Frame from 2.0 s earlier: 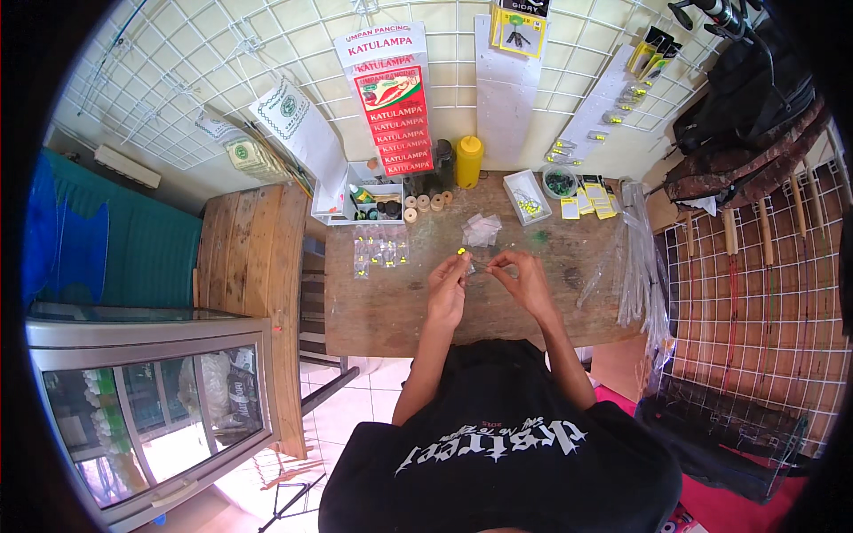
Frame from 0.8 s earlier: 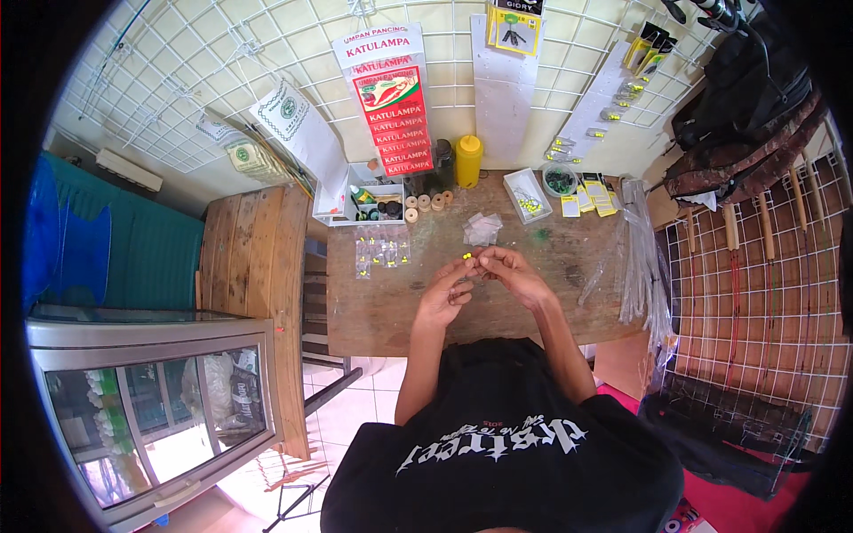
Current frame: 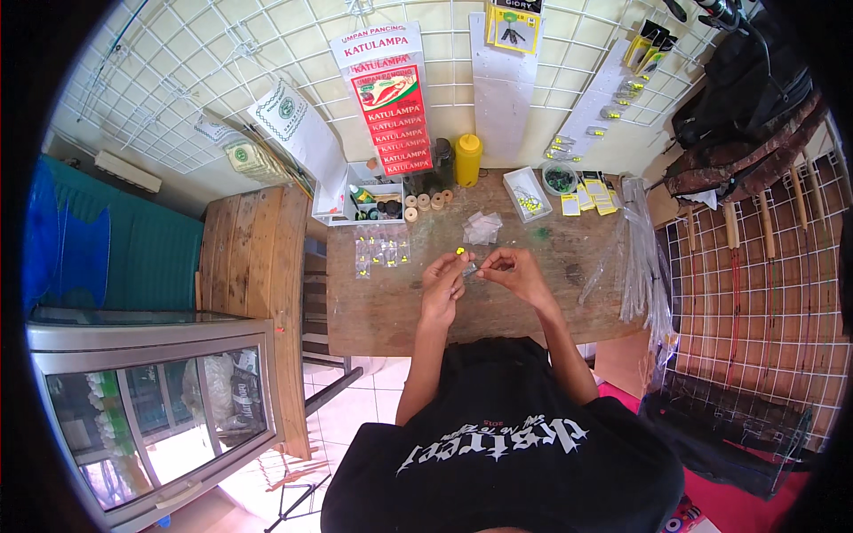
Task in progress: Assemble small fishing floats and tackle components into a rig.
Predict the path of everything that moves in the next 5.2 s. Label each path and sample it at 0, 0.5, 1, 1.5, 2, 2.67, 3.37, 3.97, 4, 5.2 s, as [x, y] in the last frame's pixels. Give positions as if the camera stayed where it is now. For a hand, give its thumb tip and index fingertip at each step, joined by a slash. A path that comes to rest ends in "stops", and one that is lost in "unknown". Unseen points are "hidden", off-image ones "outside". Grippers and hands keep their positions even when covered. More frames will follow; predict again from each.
fishing rig with yellow bead: [460, 251] [455, 248] [496, 261] [485, 243] [479, 251] [470, 262] [458, 254] [472, 219] [472, 218] hidden
left hand: [462, 258]/[461, 258] [456, 255]/[456, 254] [462, 257]/[450, 235] [476, 248]/[474, 243] [473, 252]/[472, 248] [471, 257]/[470, 252] [469, 234]/[463, 211] [464, 232]/[464, 220] [464, 232]/[463, 221] [448, 220]/[453, 214]
right hand: [481, 273]/[482, 269] [487, 267]/[487, 263] [493, 247]/[493, 241] [495, 238]/[493, 230] [499, 234]/[500, 226] [493, 228]/[495, 220] [481, 226]/[482, 217] [486, 210]/[488, 201] [486, 210]/[489, 201] [468, 231]/[469, 224]

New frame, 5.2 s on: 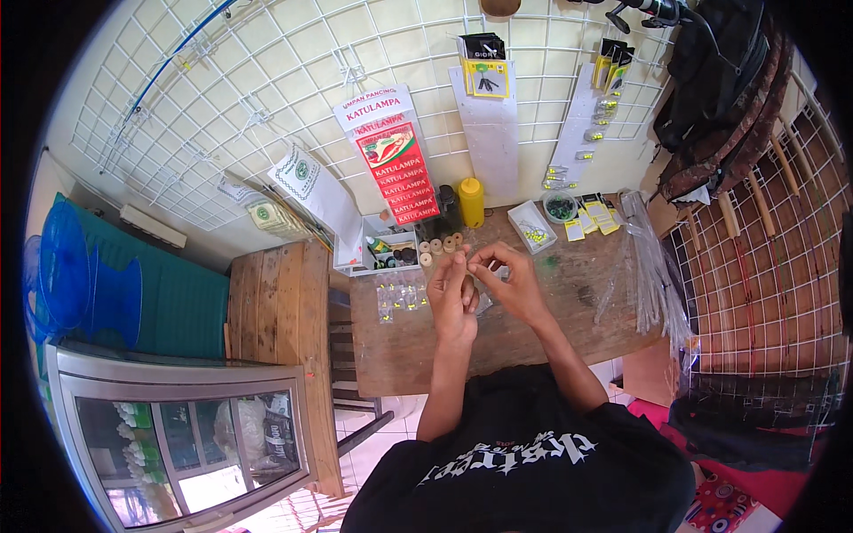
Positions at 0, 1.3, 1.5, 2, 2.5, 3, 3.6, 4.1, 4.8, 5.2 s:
fishing rig with yellow bead: hidden [482, 284] [487, 285] [472, 272] [473, 273] [470, 271] [472, 271] [476, 286] [471, 281] [482, 285]
left hand: [457, 259]/[461, 254] [477, 275]/[475, 272] [475, 272]/[473, 269] [465, 267]/[464, 264] [467, 266]/[464, 263] [463, 265]/[461, 261] [462, 264]/[461, 258] [470, 276]/[473, 270] [467, 271]/[468, 272] [477, 277]/[475, 276]
right hand: [475, 267]/[475, 261] [485, 276]/[485, 267] [482, 282]/[480, 270] [476, 277]/[474, 275] [475, 279]/[478, 272] [475, 279]/[474, 275] [476, 280]/[474, 276] [480, 281]/[478, 278] [493, 272]/[489, 262] [490, 276]/[485, 270]

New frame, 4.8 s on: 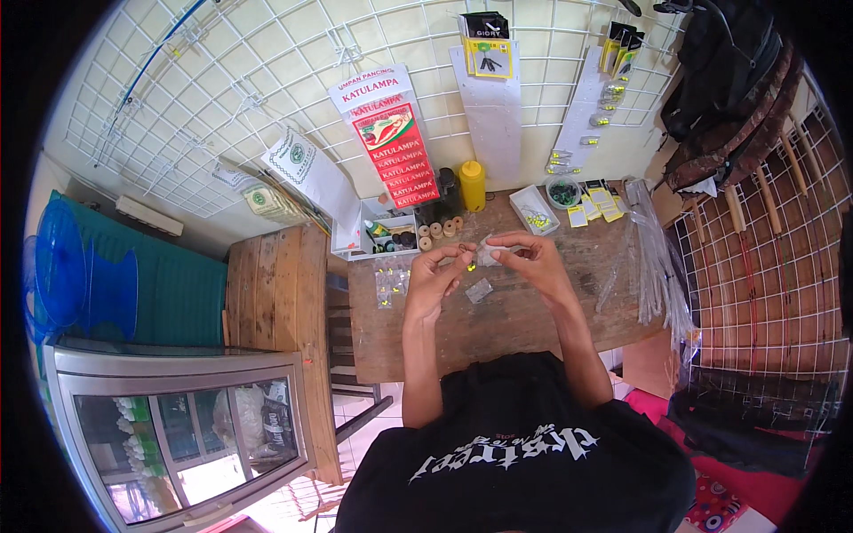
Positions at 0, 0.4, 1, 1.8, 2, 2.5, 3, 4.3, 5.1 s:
small clear plastic bag: [478, 290] [478, 290] [478, 290] [478, 290] [478, 290] [478, 290] [480, 289] [486, 281] [494, 281]
fishing rig with yellow bead: [472, 266] [483, 271] [482, 282] [480, 255] [481, 255] [498, 272] [529, 275] [515, 281] [519, 279]
left hand: [468, 257]/[469, 257] [478, 263]/[476, 261] [483, 272]/[480, 268] [482, 264]/[476, 261] [483, 264]/[479, 262] [487, 276]/[482, 262] [489, 299]/[477, 278] [474, 274]/[484, 268] [500, 295]/[492, 266]
right hand: [494, 258]/[490, 247] [491, 261]/[486, 256] [487, 282]/[484, 275] [486, 269]/[486, 263] [487, 269]/[487, 265] [501, 279]/[501, 277] [536, 283]/[536, 284] [518, 288]/[520, 287] [534, 286]/[535, 279]

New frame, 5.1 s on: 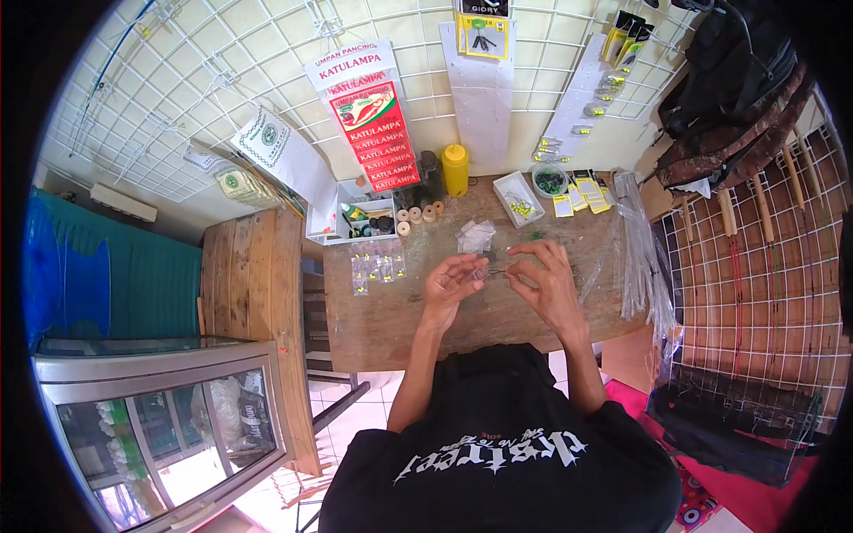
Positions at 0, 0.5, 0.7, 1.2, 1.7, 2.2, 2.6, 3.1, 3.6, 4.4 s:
left hand: [481, 286]/[473, 255] [485, 285]/[476, 254] [486, 284]/[475, 253] [491, 285]/[477, 251] [498, 287]/[484, 252] [497, 284]/[480, 250] [504, 286]/[489, 252] [510, 283]/[497, 257] stops
right hand: [517, 279]/[519, 273] [517, 266]/[517, 257] [504, 264]/[507, 260] [519, 277]/[518, 265] [519, 272]/[511, 256] [524, 272]/[521, 261] [515, 275]/[505, 262] [517, 270]/[516, 262] [515, 273]/[509, 266] [513, 279]/[510, 269]

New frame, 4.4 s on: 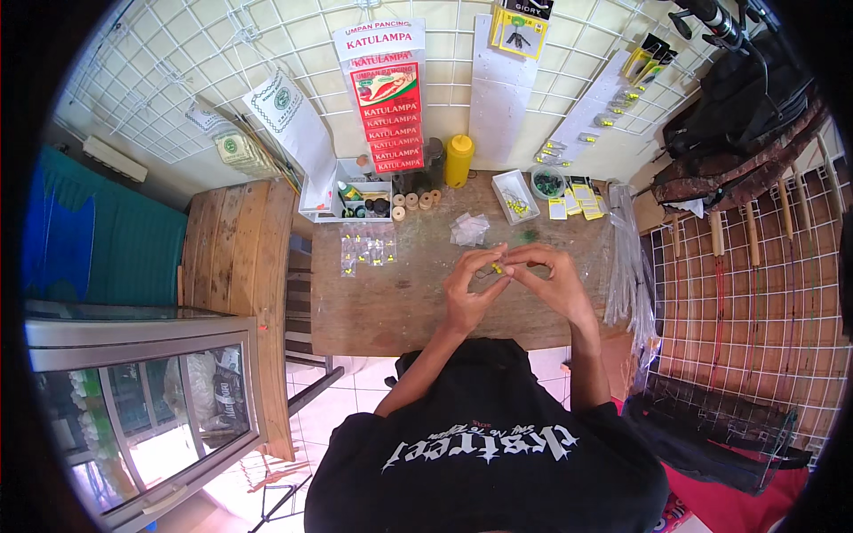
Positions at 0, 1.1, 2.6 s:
small clear plastic bag: [489, 270] [485, 265] [379, 268]
fishing rig with yellow bead: [497, 268] [489, 263] [380, 269]
left hand: [509, 277]/[498, 255] [488, 257]/[479, 238] [376, 273]/[370, 269]
right hand: [510, 273]/[507, 263] [503, 261]/[514, 249] [391, 264]/[394, 257]

